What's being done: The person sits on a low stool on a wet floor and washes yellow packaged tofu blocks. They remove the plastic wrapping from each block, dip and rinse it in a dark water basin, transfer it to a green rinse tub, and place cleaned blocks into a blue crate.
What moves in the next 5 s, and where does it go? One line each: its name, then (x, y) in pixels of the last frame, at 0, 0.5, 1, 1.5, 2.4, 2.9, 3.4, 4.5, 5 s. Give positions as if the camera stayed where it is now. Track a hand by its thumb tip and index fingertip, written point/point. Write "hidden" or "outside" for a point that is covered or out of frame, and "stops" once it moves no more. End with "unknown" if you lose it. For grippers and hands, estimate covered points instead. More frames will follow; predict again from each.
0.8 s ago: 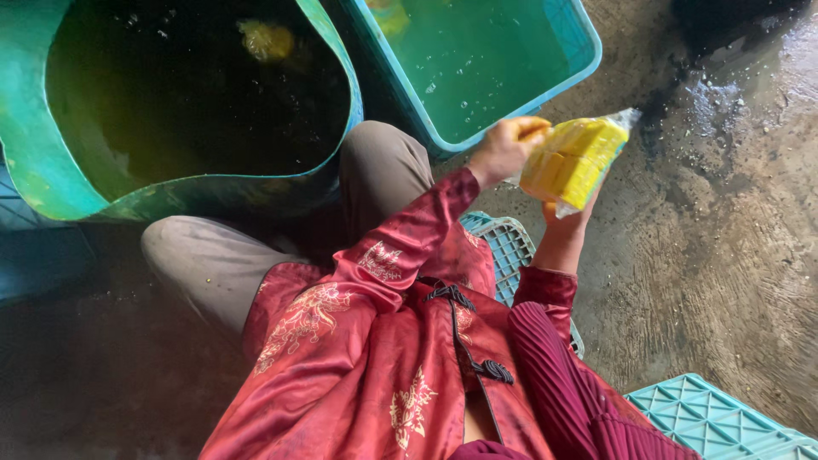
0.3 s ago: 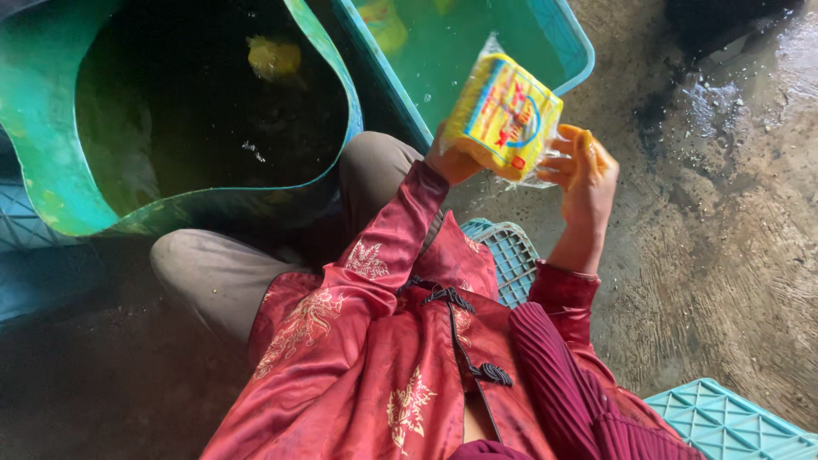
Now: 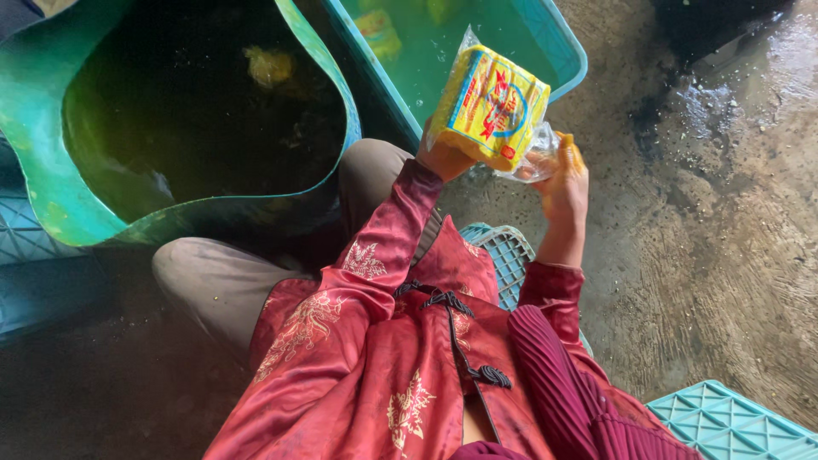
yellow tofu pack in clear printed plastic bag: (493, 107) (463, 87) (457, 79) (460, 76) (472, 101) (473, 56) (389, 8) (311, 168) (323, 173)
left hand: (477, 132)/(485, 102) (422, 89)/(453, 80) (413, 76)/(446, 68) (422, 59)/(445, 48) (441, 88)/(464, 84) (433, 43)/(469, 22) (324, 23)/outside (279, 131)/(285, 126) (286, 139)/(287, 139)
right hand: (572, 143)/(567, 136) (555, 163)/(558, 145) (539, 159)/(540, 149) (549, 101)/(549, 77) (503, 93)/(524, 78) (540, 90)/(536, 82) (478, 12)/(464, 11) (314, 131)/(302, 122) (320, 141)/(306, 133)

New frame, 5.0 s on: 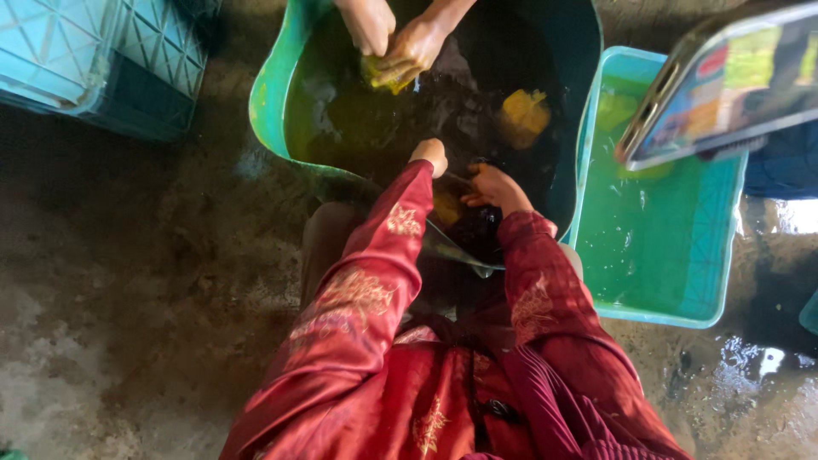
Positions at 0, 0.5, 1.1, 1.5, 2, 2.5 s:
yellow tofu pack in clear printed plastic bag: (447, 204) (459, 162) (489, 170) (501, 177) (491, 183) (492, 182)
left hand: (443, 157)/(442, 156) (451, 129)/(454, 126) (512, 115)/(527, 60) (527, 129)/(526, 111) (532, 148)/(530, 134) (533, 161)/(527, 147)
right hand: (471, 184)/(462, 166) (505, 155)/(490, 140) (506, 121)/(515, 106) (487, 140)/(489, 130) (562, 172)/(550, 158) (582, 134)/(584, 166)

